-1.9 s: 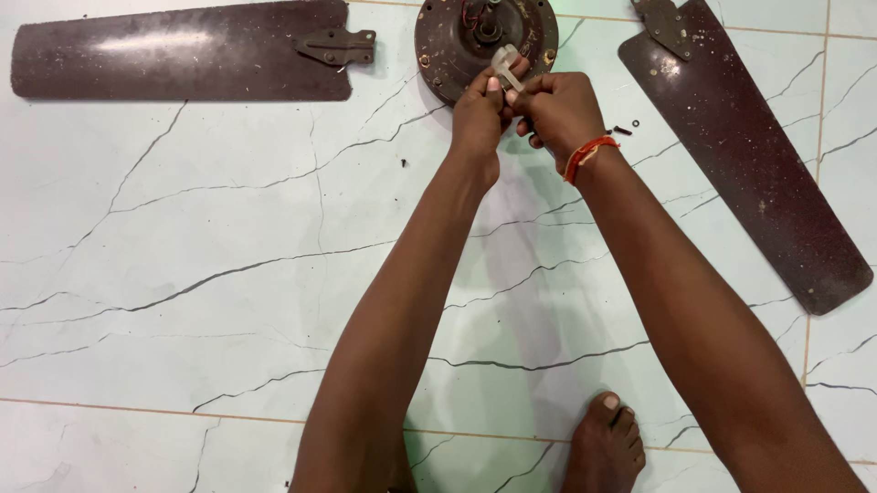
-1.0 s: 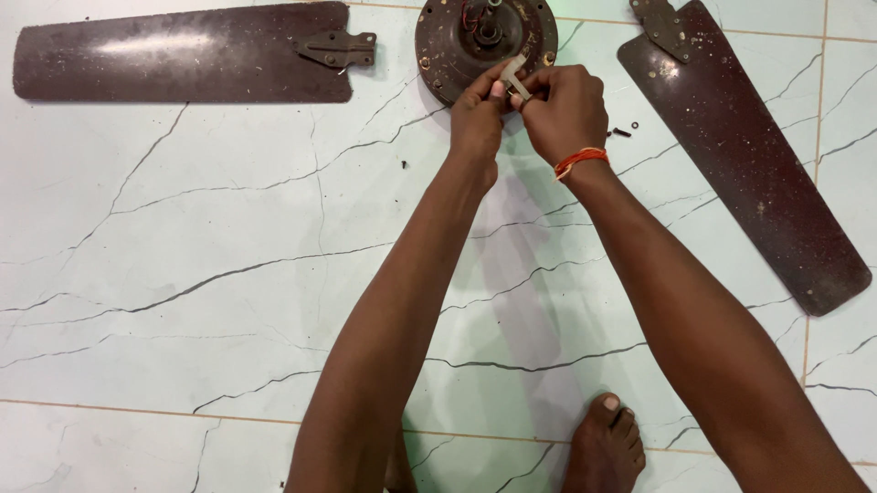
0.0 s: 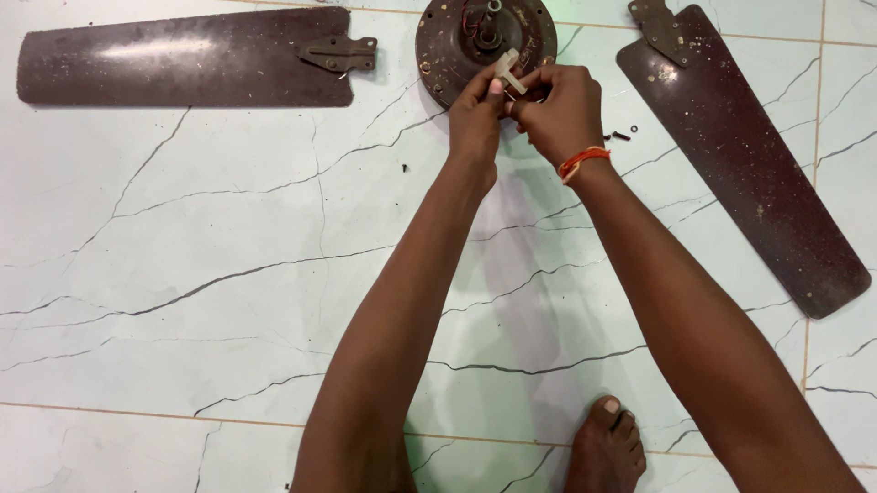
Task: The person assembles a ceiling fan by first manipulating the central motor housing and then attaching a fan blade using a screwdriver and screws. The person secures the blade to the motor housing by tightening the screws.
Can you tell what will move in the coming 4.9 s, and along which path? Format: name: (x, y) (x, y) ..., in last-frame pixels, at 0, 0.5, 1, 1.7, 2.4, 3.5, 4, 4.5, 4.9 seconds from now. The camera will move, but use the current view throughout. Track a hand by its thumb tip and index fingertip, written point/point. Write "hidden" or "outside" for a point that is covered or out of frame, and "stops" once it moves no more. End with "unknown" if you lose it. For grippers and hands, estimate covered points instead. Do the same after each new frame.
small blue-handled screwdriver: hidden hidden (539, 139) (537, 145) (542, 140) (580, 40) (593, 52) (608, 41) (627, 52)
white plastic connector with ring clip: (506, 70) (512, 74) (502, 80) (500, 80) (497, 72) outside outside outside outside
left hand: (497, 81)/(507, 64) (499, 86)/(510, 67) (494, 84)/(515, 67) (496, 83)/(518, 68) (508, 85)/(519, 62) (521, 14)/(544, 10) (531, 24)/(552, 21) (554, 19)/(575, 7) (561, 9)/outside
right hand: (508, 99)/(515, 97) (513, 97)/(511, 98) (525, 108)/(511, 105) (516, 97)/(506, 109) (517, 91)/(521, 99) (565, 51)/(571, 50) (588, 47)/(587, 53) (600, 43)/(607, 48) (609, 32)/(599, 59)

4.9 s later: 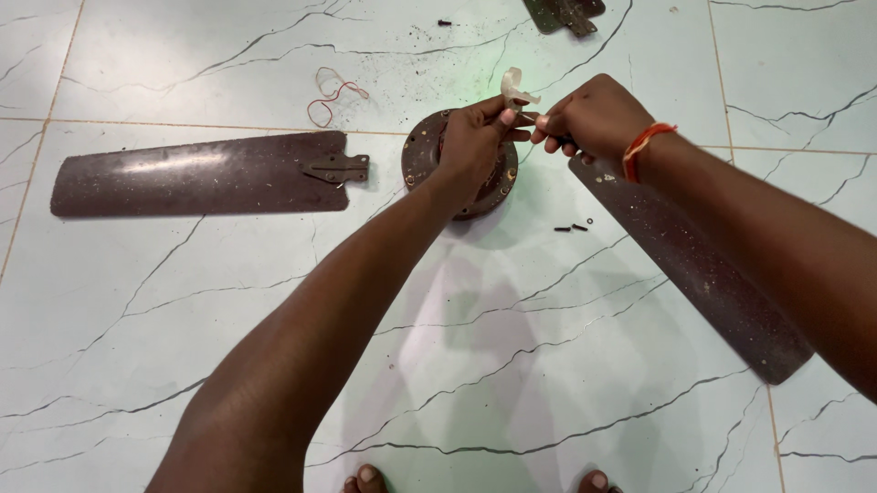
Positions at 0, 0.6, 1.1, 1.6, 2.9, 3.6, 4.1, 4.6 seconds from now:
small blue-handled screwdriver: (560, 134) (546, 141) (544, 104) (531, 99) (547, 96) (539, 93) stops
white plastic connector with ring clip: (514, 89) (498, 86) (483, 69) (478, 57) (473, 59) (478, 60) stops
left hand: (510, 110)/(529, 102) (510, 106)/(517, 96) (474, 79)/(500, 84) (472, 70)/(499, 74) (461, 66)/(494, 73) (469, 68)/(497, 80) (468, 70)/(494, 86) (472, 68)/(494, 89)
right hand: (544, 121)/(541, 141) (520, 125)/(525, 134) (544, 112)/(550, 105) (538, 99)/(552, 120) (534, 95)/(556, 100) (528, 105)/(553, 96) (530, 111)/(550, 96) (529, 113)/(548, 97)

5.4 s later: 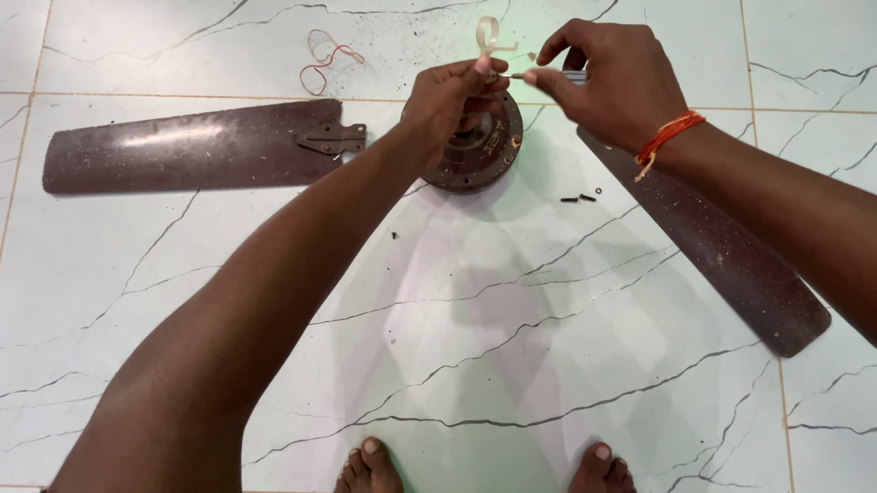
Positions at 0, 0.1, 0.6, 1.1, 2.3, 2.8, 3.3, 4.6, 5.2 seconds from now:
small blue-handled screwdriver: (548, 77) (549, 78) (549, 79) (546, 86) (552, 77) (541, 70) (537, 75) (534, 80) (531, 98)
white plastic connector with ring clip: (489, 42) (489, 43) (481, 45) (483, 49) (462, 25) (483, 50) (479, 54) (486, 106) (501, 107)
left hand: (489, 57)/(503, 71) (488, 58)/(503, 73) (484, 65)/(501, 67) (483, 70)/(499, 71) (475, 31)/(481, 64) (471, 32)/(487, 67) (463, 35)/(488, 71) (480, 121)/(473, 111) (515, 124)/(496, 114)
right hand: (536, 82)/(559, 68) (531, 85)/(549, 63) (526, 77)/(538, 68) (528, 86)/(543, 92) (532, 79)/(553, 81) (529, 75)/(544, 73) (522, 80)/(540, 77) (525, 87)/(541, 88) (510, 124)/(526, 114)

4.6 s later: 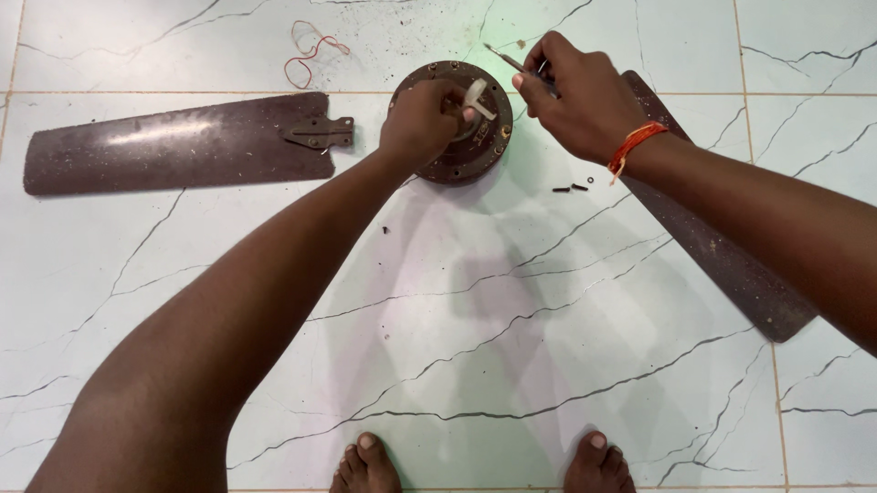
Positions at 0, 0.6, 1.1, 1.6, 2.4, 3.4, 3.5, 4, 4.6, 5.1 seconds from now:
small blue-handled screwdriver: (525, 71) (522, 89) (536, 158) (518, 168) (503, 195) (515, 132) (513, 132) (503, 135) (496, 138) (496, 139)
white plastic connector with ring clip: (477, 99) (488, 100) (510, 182) (480, 185) stops
left hand: (471, 113)/(463, 102) (506, 116)/(486, 106) (438, 118)/(444, 84) (448, 110)/(454, 94) (445, 129)/(456, 91) (466, 149)/(446, 100) (467, 151)/(446, 97) (465, 152)/(452, 105) (466, 114)/(451, 112) (463, 118)/(449, 111)
right hand: (516, 78)/(532, 79) (501, 116)/(517, 106) (527, 178)/(537, 175) (500, 172)/(490, 153) (534, 193)/(529, 198) (508, 141)/(521, 136) (505, 141)/(516, 132) (499, 141)/(500, 134) (495, 138)/(507, 156) (493, 140)/(503, 155)

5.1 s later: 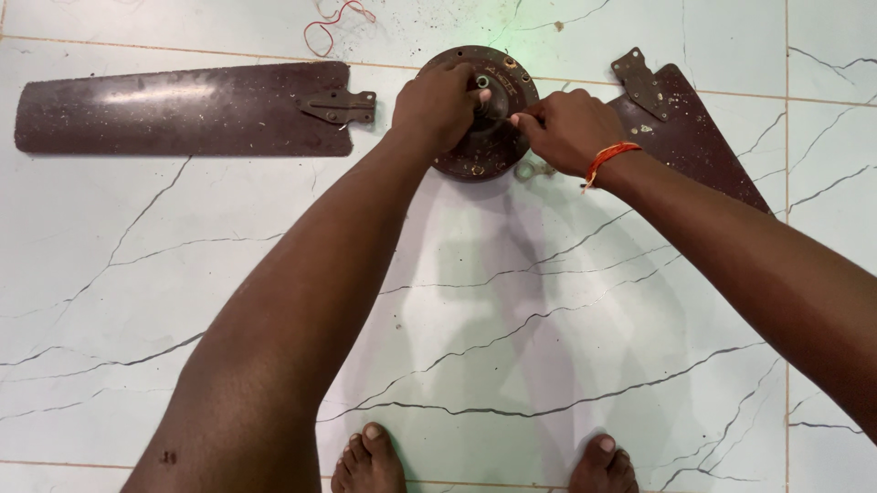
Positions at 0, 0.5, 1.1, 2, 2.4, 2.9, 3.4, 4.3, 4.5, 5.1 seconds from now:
left hand: (485, 92)/(469, 83) (445, 110)/(409, 93) (451, 130)/(392, 123) (442, 117)/(420, 118) (436, 115)/(419, 101) (431, 117)/(416, 94) (430, 117)/(414, 89) (432, 119)/(418, 95) (431, 118)/(418, 96) (429, 119)/(411, 91)
right hand: (519, 120)/(526, 136) (519, 121)/(522, 132) (521, 118)/(521, 120) (527, 123)/(540, 128) (518, 136)/(535, 127) (521, 130)/(533, 154) (524, 130)/(524, 135) (525, 134)/(517, 132) (533, 141)/(529, 133) (514, 127)/(510, 131)

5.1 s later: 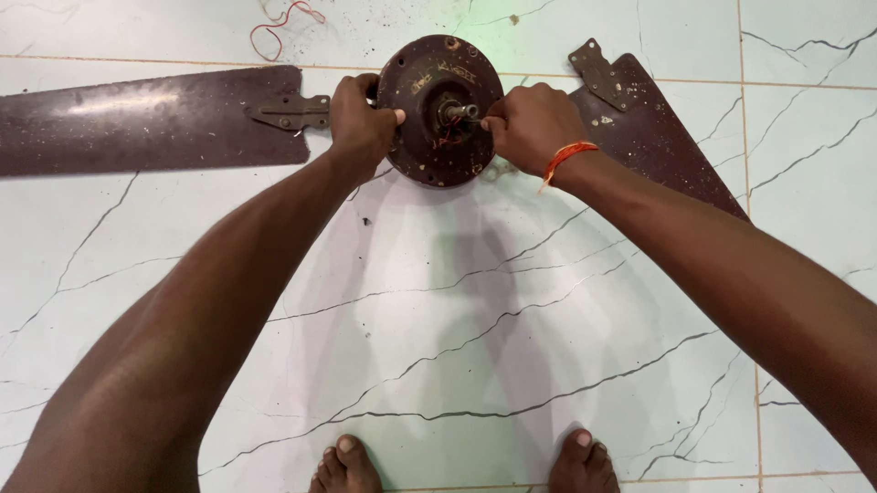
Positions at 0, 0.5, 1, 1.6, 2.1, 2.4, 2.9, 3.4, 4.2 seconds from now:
small blue-handled screwdriver: (486, 123) (496, 133) (485, 128) (481, 139) (484, 146) (490, 148) (476, 158) (496, 128) (474, 153)
left hand: (403, 114)/(385, 85) (404, 114)/(386, 88) (403, 120)/(389, 110) (412, 148)/(388, 157) (419, 125)/(381, 111) (466, 132)/(422, 91) (448, 153)/(426, 96) (416, 139)/(430, 103) (440, 127)/(439, 87)
right hand: (489, 120)/(486, 123) (500, 117)/(489, 146) (490, 119)/(490, 150) (470, 140)/(480, 147) (481, 156)/(483, 155) (486, 158)/(484, 151) (469, 172)/(468, 163) (490, 133)/(492, 124) (468, 161)/(469, 152)

